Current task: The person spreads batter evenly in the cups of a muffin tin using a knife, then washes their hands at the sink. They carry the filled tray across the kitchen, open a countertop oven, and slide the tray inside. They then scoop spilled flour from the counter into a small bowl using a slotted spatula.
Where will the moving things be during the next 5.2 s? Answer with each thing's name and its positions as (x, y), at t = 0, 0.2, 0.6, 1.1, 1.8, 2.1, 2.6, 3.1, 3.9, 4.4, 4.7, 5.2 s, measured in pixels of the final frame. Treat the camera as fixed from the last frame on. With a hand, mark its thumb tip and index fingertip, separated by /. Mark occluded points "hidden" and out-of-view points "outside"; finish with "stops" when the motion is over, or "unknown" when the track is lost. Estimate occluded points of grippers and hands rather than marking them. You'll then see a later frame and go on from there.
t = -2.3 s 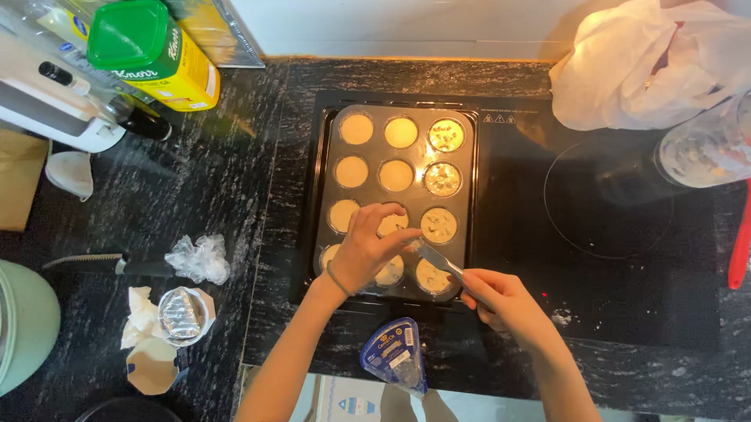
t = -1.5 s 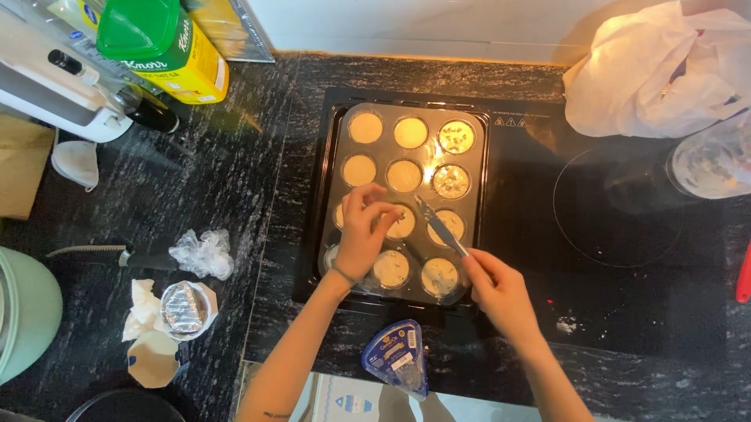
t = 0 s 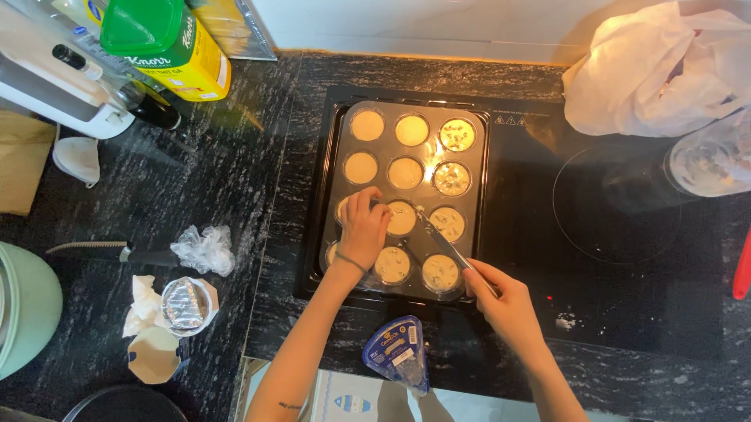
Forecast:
left hand: (390, 217)/(387, 212) (389, 217)/(387, 213) (398, 227)/(398, 223) (394, 218)/(388, 212) (402, 228)/(405, 226) (403, 226)/(403, 221) (393, 235)/(412, 217) (393, 223)/(406, 209) (390, 225)/(402, 218) (392, 241)/(421, 223) (388, 237)/(421, 218) (384, 232)/(410, 206)
right hand: (467, 275)/(461, 264) (468, 276)/(462, 265) (475, 277)/(468, 266) (479, 280)/(471, 266) (481, 283)/(474, 270) (471, 279)/(474, 262) (459, 275)/(461, 250) (458, 273)/(459, 247) (479, 279)/(484, 252) (463, 269)/(442, 274) (460, 266)/(452, 284) (466, 270)/(447, 274)

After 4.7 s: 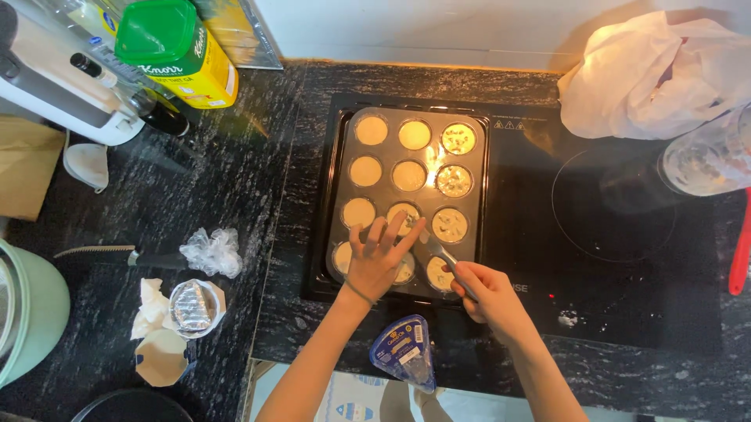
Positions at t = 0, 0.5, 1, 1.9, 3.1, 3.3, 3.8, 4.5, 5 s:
small knife with grey handle: (451, 261) (452, 259) (436, 258) (444, 249) (481, 261) (485, 265) (494, 270) (498, 275) (499, 275)
left hand: (389, 242)/(421, 221) (385, 237)/(410, 210) (383, 247)/(398, 218) (384, 246)/(412, 217) (392, 265)/(391, 240) (393, 265)/(390, 241) (390, 259)/(397, 245) (392, 257)/(402, 238) (379, 246)/(394, 221)
right hand: (461, 268)/(454, 286) (467, 272)/(448, 276) (444, 278)/(442, 257) (456, 274)/(453, 249) (492, 293)/(495, 263) (495, 297)/(497, 266) (501, 300)/(504, 269) (504, 305)/(508, 274) (506, 307)/(510, 276)

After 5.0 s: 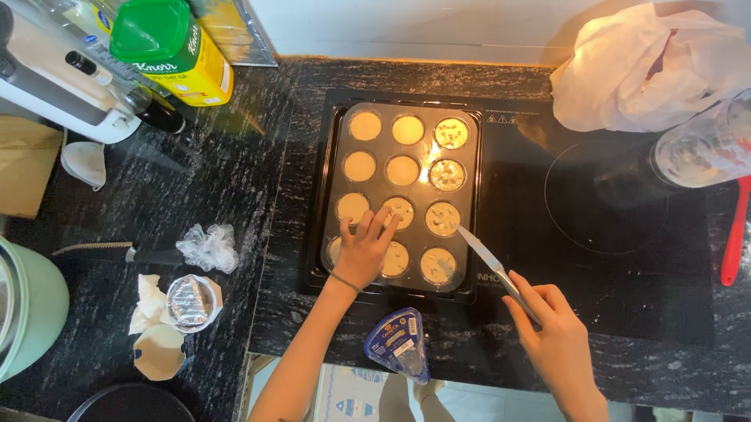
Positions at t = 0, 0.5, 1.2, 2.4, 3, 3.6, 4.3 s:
small knife with grey handle: (500, 272) (501, 273) (496, 271) (456, 258) (430, 254) (420, 261) (425, 266)
left hand: (379, 242)/(394, 217) (375, 242)/(381, 222) (373, 236)/(385, 216) (387, 249)/(424, 225) (360, 225)/(390, 207) (374, 218)/(406, 209) (373, 225)/(402, 208)
right hand: (506, 304)/(511, 273) (508, 306)/(514, 274) (504, 305)/(509, 275) (469, 270)/(451, 267) (441, 275)/(438, 259) (432, 280)/(428, 259) (441, 287)/(434, 262)

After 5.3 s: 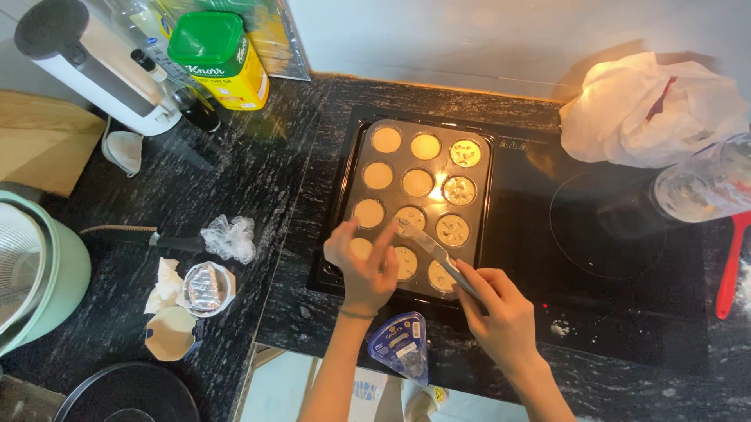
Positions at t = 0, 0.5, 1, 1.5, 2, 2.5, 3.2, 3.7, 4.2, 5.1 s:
small knife with grey handle: (444, 259) (451, 257) (478, 260) (478, 267) (473, 271) (492, 290) (496, 390) (500, 414) outside outside
left hand: (389, 248)/(393, 223) (399, 251)/(421, 233) (384, 239)/(390, 206) (378, 248)/(384, 221) (393, 256)/(389, 217) (423, 309)/(432, 278) (407, 380)/(366, 352) (392, 415)/(379, 400) (440, 378)/(441, 364) (389, 238)/(394, 233)
right hand: (457, 288)/(460, 261) (469, 288)/(468, 261) (482, 283)/(486, 260) (485, 292)/(488, 269) (495, 294)/(472, 288) (511, 316)/(490, 305) (514, 415)/(515, 404) outside outside outside

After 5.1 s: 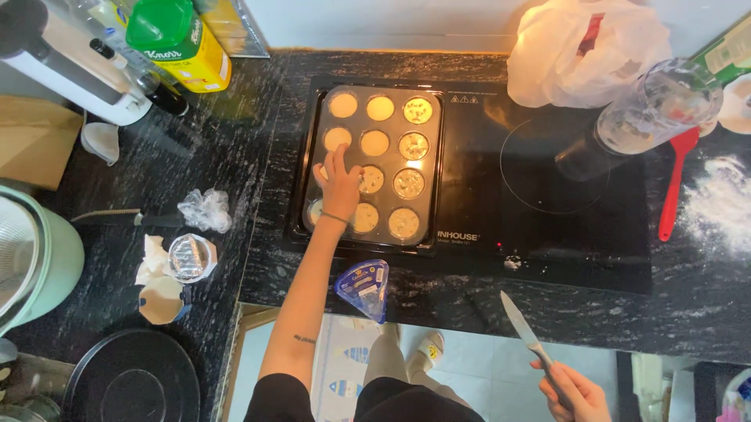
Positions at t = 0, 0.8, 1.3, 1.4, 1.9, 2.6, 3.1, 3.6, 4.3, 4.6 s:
small knife with grey handle: (534, 343) (540, 338) (494, 331) (478, 336) (418, 316) (407, 290) (419, 336) (420, 322) (413, 293) (416, 293)
blue triangular cheese package: (365, 287) (365, 287) (365, 287) (365, 287) (369, 283) (374, 279) (386, 278) stops
left hand: (355, 179)/(359, 175) (342, 178)/(355, 168) (346, 272)/(327, 257) (347, 285)/(330, 266) (358, 298)/(358, 261) (372, 295)/(347, 252) (372, 275)/(354, 242) (373, 280)/(349, 246) stops
right hand: (556, 371)/(535, 368) (564, 364)/(543, 360) (515, 350)/(502, 348) (493, 351)/(489, 345) (427, 330)/(432, 316) (416, 301)/(417, 286) (439, 358)/(428, 338) (451, 345)/(429, 322) (425, 304)/(421, 285) (427, 305)/(429, 292)

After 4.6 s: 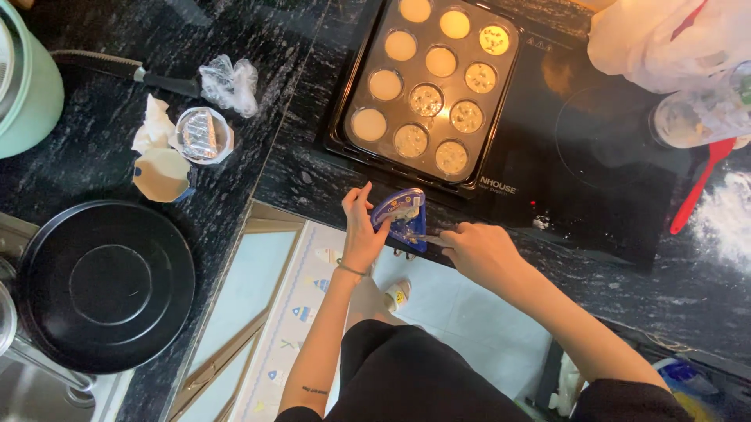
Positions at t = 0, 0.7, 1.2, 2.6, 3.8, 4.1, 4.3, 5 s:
small knife with grey handle: (434, 240) (425, 231) hidden (489, 157) (450, 145) (453, 144) (463, 148) (512, 183)
blue triangular cheese package: (404, 218) (400, 218) (394, 214) (401, 237) (386, 250) stops
left hand: (388, 220)/(369, 184) (386, 223)/(364, 186) (382, 218)/(364, 188) (396, 252)/(399, 236) (404, 144)/(415, 121) (404, 138)/(416, 118) (393, 132)/(407, 118) (393, 149)/(392, 132)
right hand: (444, 254)/(448, 241) (447, 237)/(442, 232) (430, 231)/(427, 225) (514, 170)/(495, 181) (459, 155)/(464, 155) (463, 155)/(466, 154) (472, 158)/(473, 156) (524, 201)/(518, 196)

